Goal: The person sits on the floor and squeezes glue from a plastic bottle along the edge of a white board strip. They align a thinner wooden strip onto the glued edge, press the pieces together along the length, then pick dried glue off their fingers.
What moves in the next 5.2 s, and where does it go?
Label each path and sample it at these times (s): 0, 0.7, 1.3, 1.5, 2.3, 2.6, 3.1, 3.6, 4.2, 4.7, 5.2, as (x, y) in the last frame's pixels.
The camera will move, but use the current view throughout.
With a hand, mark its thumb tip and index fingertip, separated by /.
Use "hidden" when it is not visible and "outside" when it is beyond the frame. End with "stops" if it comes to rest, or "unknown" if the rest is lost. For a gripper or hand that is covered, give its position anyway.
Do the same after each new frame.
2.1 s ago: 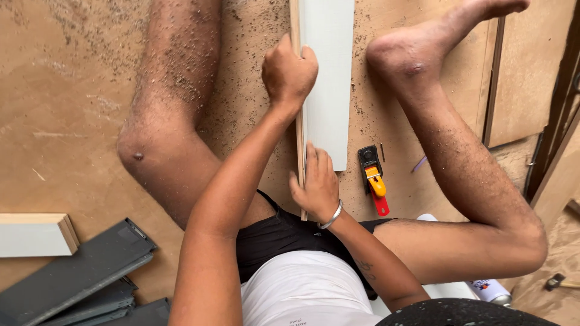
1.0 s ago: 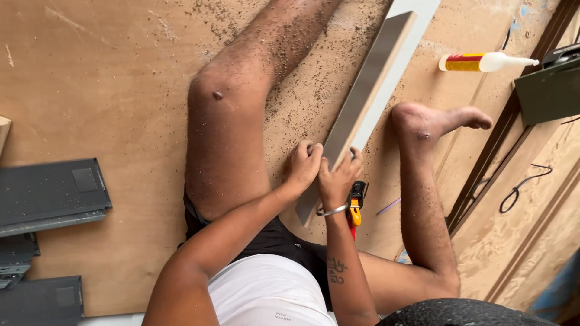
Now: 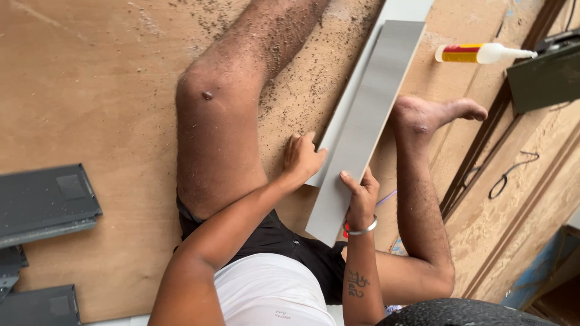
short pale laminated board strip: (368, 125) (383, 128) (387, 135) (386, 132) (389, 126) (387, 124) (388, 123) (386, 120) (386, 118) (392, 124) (389, 123)
long white laminated plywood board: (373, 36) (402, 67) (415, 92) (410, 92) (388, 86) (389, 82) (395, 79) (395, 78) (391, 86) (408, 84) (400, 85)
left hand: (324, 149)/(314, 145) (338, 161)/(335, 145) (351, 135)/(347, 135) (353, 126)/(354, 122) (354, 123)/(359, 110) (355, 123)/(362, 109) (362, 124)/(366, 103) (354, 115)/(358, 107) (355, 115)/(363, 94) (360, 121)/(374, 91) (367, 111)/(376, 85)
right hand: (343, 174)/(346, 161) (352, 178)/(353, 166) (367, 177)/(370, 164) (366, 172)/(377, 154) (361, 159)/(395, 139) (360, 159)/(394, 138) (365, 156)/(393, 138) (380, 135)/(392, 118) stops

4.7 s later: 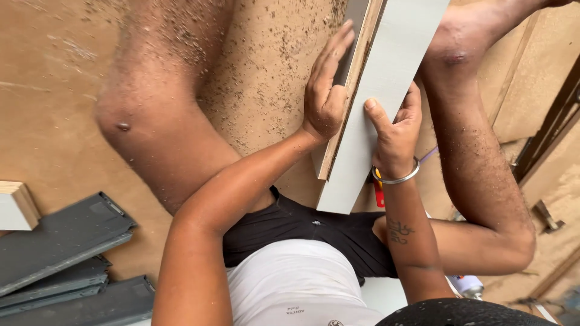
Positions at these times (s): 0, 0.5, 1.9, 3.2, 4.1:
long white laminated plywood board: (365, 36) (359, 37) (362, 30) (356, 48) (362, 32)
left hand: (337, 89)/(349, 41) (345, 73)/(349, 31) (359, 77)/(348, 30) stops
right hand: (369, 101)/(392, 73) (364, 104)/(385, 73) (359, 104)/(412, 59) (345, 110)/(408, 67) (354, 111)/(411, 62)

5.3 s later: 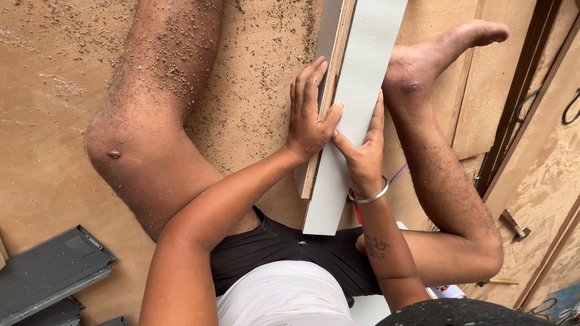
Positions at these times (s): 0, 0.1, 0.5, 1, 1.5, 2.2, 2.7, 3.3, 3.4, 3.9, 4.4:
left hand: (337, 108)/(321, 64) (336, 105)/(323, 64) (316, 93)/(326, 71) (321, 96)/(324, 70) (316, 103)/(324, 101) (318, 93)/(320, 100) (315, 92)/(320, 97) (315, 91)/(321, 95) (314, 92)/(318, 85) (316, 88)/(317, 78) (339, 102)/(320, 65)

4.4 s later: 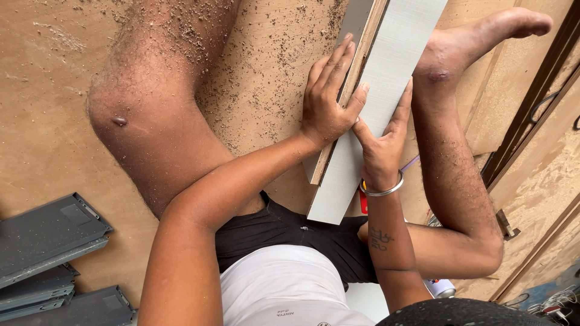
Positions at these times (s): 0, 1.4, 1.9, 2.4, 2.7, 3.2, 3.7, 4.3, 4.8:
short pale laminated board strip: (383, 89) (367, 92) (360, 93) (358, 93) (359, 94) (355, 95) (366, 93) (348, 99) (348, 99)
long white laminated plywood board: (364, 40) (362, 47) (359, 49) (359, 50) (359, 51) (357, 52) (359, 52) (357, 53) (355, 57)
left hand: (363, 88)/(349, 44) (362, 84)/(348, 45) (361, 84)/(347, 45) (361, 84)/(347, 45) (361, 84)/(347, 45) (361, 85)/(348, 46) (361, 84)/(348, 46) (336, 68)/(346, 51) (332, 73)/(342, 54)
right hand: (349, 118)/(406, 75) (345, 120)/(401, 78) (345, 120)/(400, 79) (345, 121)/(402, 80) (346, 121)/(402, 80) (344, 122)/(399, 81) (362, 110)/(405, 76) (352, 131)/(358, 118) (312, 157)/(338, 130)

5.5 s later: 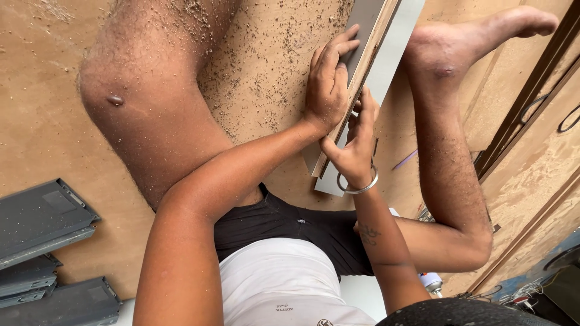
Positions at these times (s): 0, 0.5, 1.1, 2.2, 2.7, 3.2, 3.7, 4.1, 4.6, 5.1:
long white laminated plywood board: (373, 41) (371, 36) (377, 31) (379, 27) (371, 34) (367, 39) stops
left hand: (338, 68)/(355, 44) (332, 75)/(353, 41) (334, 71)/(366, 29) (337, 70)/(364, 26) (333, 67)/(361, 25) (333, 67)/(360, 26) (332, 67)/(359, 26) (331, 67)/(358, 26) (331, 67)/(356, 26) (354, 51)/(352, 28)
right hand: (326, 135)/(367, 85) (324, 133)/(365, 79) (343, 114)/(377, 51) (353, 80)/(386, 35) (304, 175)/(323, 165) (305, 166)/(320, 167) (304, 165)/(327, 151) (305, 164)/(328, 144) (300, 166)/(331, 143) (321, 148)/(328, 134)

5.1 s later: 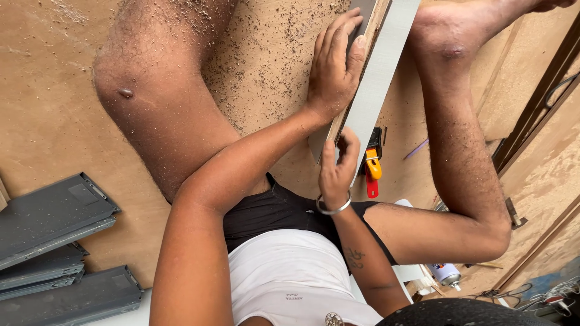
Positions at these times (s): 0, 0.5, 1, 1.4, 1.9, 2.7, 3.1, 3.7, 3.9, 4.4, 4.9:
long white laminated plywood board: (372, 29) (372, 32) outside outside outside outside outside outside outside outside outside
left hand: (360, 42)/(358, 19) (363, 42)/(359, 18) (366, 33)/(362, 9) (364, 33)/(359, 10) (362, 29)/(358, 7) (362, 36)/outside (361, 42)/(353, 6) outside outside outside (363, 47)/(444, 13)
right hand: (329, 142)/(337, 128) (304, 169)/(331, 139) (310, 147)/(337, 127) (309, 146)/(336, 124) (307, 146)/(339, 121) (317, 146)/(348, 111) (322, 149)/(351, 112) (310, 121)/(338, 80) (313, 119)/(345, 82) (358, 113)/(371, 105) (360, 103)/(369, 93)

